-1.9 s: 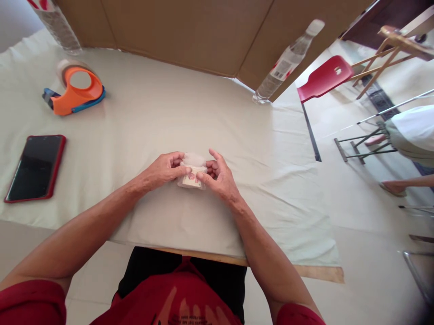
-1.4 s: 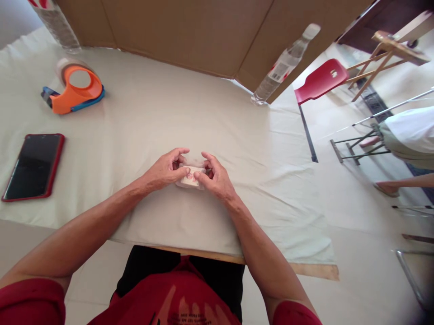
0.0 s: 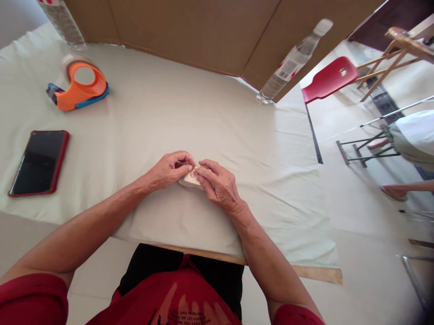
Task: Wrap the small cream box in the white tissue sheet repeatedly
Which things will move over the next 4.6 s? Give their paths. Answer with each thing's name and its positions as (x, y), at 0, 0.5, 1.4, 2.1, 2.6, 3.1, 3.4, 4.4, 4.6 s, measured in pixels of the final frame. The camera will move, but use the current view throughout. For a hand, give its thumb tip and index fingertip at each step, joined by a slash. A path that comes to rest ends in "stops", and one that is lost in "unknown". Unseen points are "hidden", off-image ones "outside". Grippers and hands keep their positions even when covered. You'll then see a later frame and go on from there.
small cream box: (192, 177) (193, 177) (194, 176) (194, 176) (194, 165) (191, 167) (192, 165) (187, 173) (187, 173)
white translucent tissue sheet: (191, 177) (191, 178) (194, 177) (193, 177) (194, 166) (193, 169) (193, 161) (194, 157) (202, 162)
left hand: (194, 168)/(193, 169) (193, 168)/(194, 169) (185, 159)/(191, 150) (186, 192)/(195, 152) (189, 179)/(194, 145) (189, 163)/(187, 144) (193, 171)/(191, 140) (184, 159)/(196, 145) (182, 152)/(187, 141)
right hand: (200, 176)/(192, 174) (201, 178)/(190, 176) (214, 178)/(222, 145) (199, 190)/(209, 147) (193, 179)/(202, 146) (196, 164)/(196, 154) (196, 142)/(194, 148) (199, 153)/(205, 151) (222, 146)/(222, 152)

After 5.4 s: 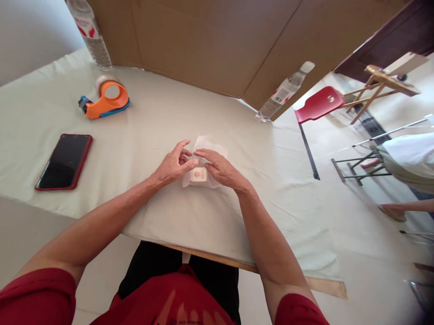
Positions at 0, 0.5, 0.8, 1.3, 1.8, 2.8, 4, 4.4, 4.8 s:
small cream box: (198, 175) (198, 174) (198, 189) (198, 189) (260, 183) (263, 185) (263, 185) (262, 182) (260, 180)
white translucent tissue sheet: (205, 162) (198, 157) (189, 175) (196, 181) (198, 170) stops
left hand: (199, 161)/(191, 142) (178, 154)/(180, 146) (175, 155)/(179, 145) (175, 155)/(180, 146) (175, 156)/(179, 148) (193, 178)/(193, 160) (194, 182)/(191, 156) (193, 181)/(190, 156) (188, 168)/(190, 152)
right hand: (208, 165)/(191, 153) (202, 176)/(199, 167) (203, 199)/(201, 193) (199, 195)/(198, 180) (260, 187)/(265, 177) (206, 179)/(207, 164) (213, 159)/(214, 150) (239, 185)/(236, 180) (251, 182)/(257, 167)

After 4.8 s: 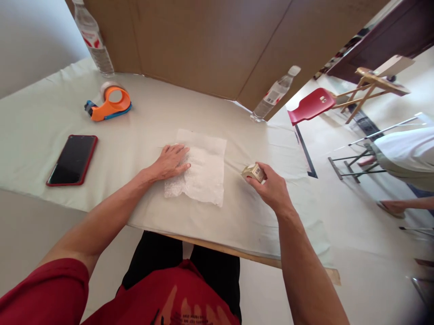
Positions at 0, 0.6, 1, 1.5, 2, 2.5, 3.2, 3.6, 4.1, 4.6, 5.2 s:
small cream box: (254, 173) (196, 165) (199, 165) (199, 164) (197, 164) (200, 161) (219, 151) (219, 151) (219, 151) (213, 161) hidden
white translucent tissue sheet: (198, 168) (198, 168) (198, 168) (198, 168) (198, 168) (198, 168) (198, 168) (200, 155) (201, 162) (198, 169) (190, 170)
left hand: (187, 165)/(188, 151) (184, 163)/(189, 151) (184, 163)/(188, 151) (184, 163)/(188, 151) (184, 163)/(188, 153) (185, 157)/(189, 150) (189, 176)/(190, 177) (195, 168)/(193, 169) (199, 166)/(197, 170) (197, 168)/(194, 169) (175, 172)/(168, 164)
right hand: (245, 176)/(250, 162) (198, 171)/(198, 157) (197, 172)/(200, 157) (197, 172)/(199, 158) (196, 172)/(199, 157) (198, 173)/(199, 156) (211, 177)/(207, 155) (212, 164)/(213, 166) (210, 167)/(212, 170) (202, 179)/(198, 173) (198, 177)/(194, 174)

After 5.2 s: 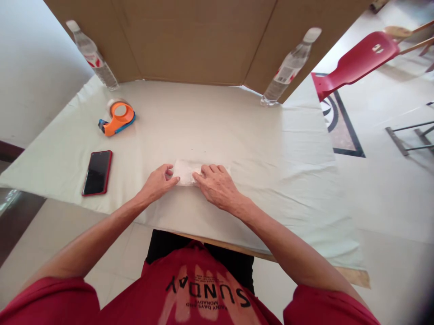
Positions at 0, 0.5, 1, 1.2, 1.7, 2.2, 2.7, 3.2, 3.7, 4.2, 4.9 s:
small cream box: hidden hidden (203, 179) (204, 177) (213, 176) (201, 177) (205, 171) (202, 170) (206, 169) (208, 171) (199, 170)
white translucent tissue sheet: (195, 172) (194, 168) (195, 171) (195, 170) (210, 173) (212, 166) (214, 166) (213, 166) (214, 166) (214, 163) (206, 161)
left hand: (178, 177)/(173, 168) (186, 174)/(179, 177) (192, 171)/(185, 169) (196, 168)/(190, 167) (199, 176)/(201, 176) (198, 177)/(202, 175) (200, 178)/(206, 170) (200, 178)/(205, 174) (201, 177)/(206, 175) (202, 178)/(207, 180) (199, 178)/(204, 165)
right hand: (200, 180)/(197, 176) (201, 180)/(198, 178) (199, 179)/(196, 175) (199, 181)/(198, 171) (215, 179)/(215, 164) (222, 179)/(230, 170) (222, 174)/(227, 169) (225, 172)/(229, 162) (220, 178)/(230, 163) (212, 169)/(223, 155) (203, 184)/(209, 156)

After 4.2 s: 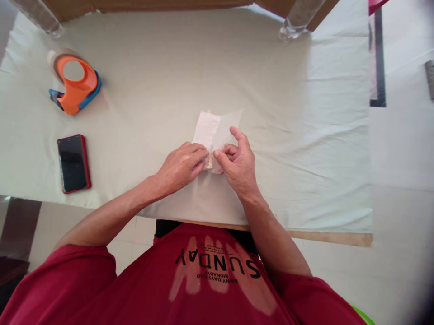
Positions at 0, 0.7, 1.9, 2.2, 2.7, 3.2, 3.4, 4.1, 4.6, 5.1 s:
small cream box: (209, 161) (201, 161) (207, 164) (206, 164) (200, 165) (201, 162) (203, 146) (203, 146) (204, 150) (206, 153)
white translucent tissue sheet: (215, 137) (204, 137) (205, 142) (203, 142) (201, 163) (201, 161) (203, 143) (204, 141) (204, 147) (205, 151)
left hand: (202, 160)/(207, 161) (198, 161)/(202, 143) (200, 159)/(210, 151) (201, 159)/(208, 151) (203, 161)/(200, 149) (191, 167)/(200, 147) (198, 148)/(200, 140) (202, 146)/(203, 139) (204, 146)/(203, 132) (206, 152)/(210, 134)
right hand: (213, 148)/(227, 127) (204, 167)/(208, 132) (208, 128)/(211, 120) (200, 130)/(202, 135) (208, 169)/(193, 162) (210, 164)/(196, 154) (206, 144)/(199, 138) (203, 142)/(205, 137) (204, 144)/(205, 139) (206, 134)/(205, 135)

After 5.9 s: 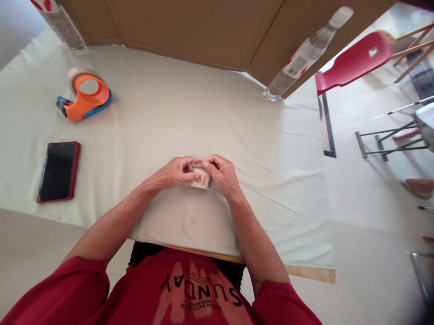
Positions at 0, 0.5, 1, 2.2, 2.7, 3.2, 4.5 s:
left hand: (200, 177)/(206, 166) (200, 176)/(202, 172) (198, 173)/(201, 173) (197, 172)/(200, 161) (195, 164)/(194, 153) (194, 174)/(196, 154) (197, 178)/(204, 154)
right hand: (203, 162)/(203, 168) (202, 166)/(201, 172) (198, 185)/(197, 170) (197, 184)/(196, 170) (197, 187)/(201, 157) (194, 188)/(196, 162) (204, 174)/(201, 175)

